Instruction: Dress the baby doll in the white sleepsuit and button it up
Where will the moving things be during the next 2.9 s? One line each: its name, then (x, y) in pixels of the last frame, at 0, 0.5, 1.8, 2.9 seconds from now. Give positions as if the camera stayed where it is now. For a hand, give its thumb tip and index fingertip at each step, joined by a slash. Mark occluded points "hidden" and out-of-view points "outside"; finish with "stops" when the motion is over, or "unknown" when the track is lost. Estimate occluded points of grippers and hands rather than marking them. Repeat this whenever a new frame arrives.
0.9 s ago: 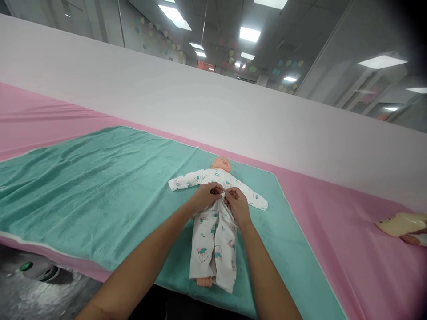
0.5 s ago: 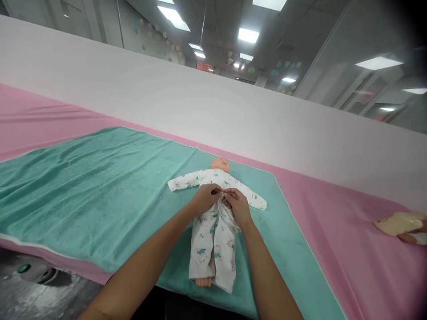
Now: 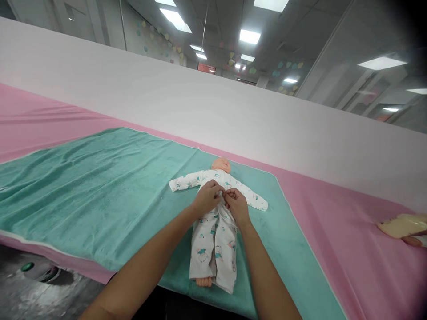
left hand: (216, 195)/(224, 193) (196, 184)/(200, 181) (171, 185)/(178, 174) (196, 277)/(204, 275)
right hand: (224, 194)/(225, 195) (231, 196)/(230, 186) (255, 205)/(256, 194) (231, 285)/(222, 274)

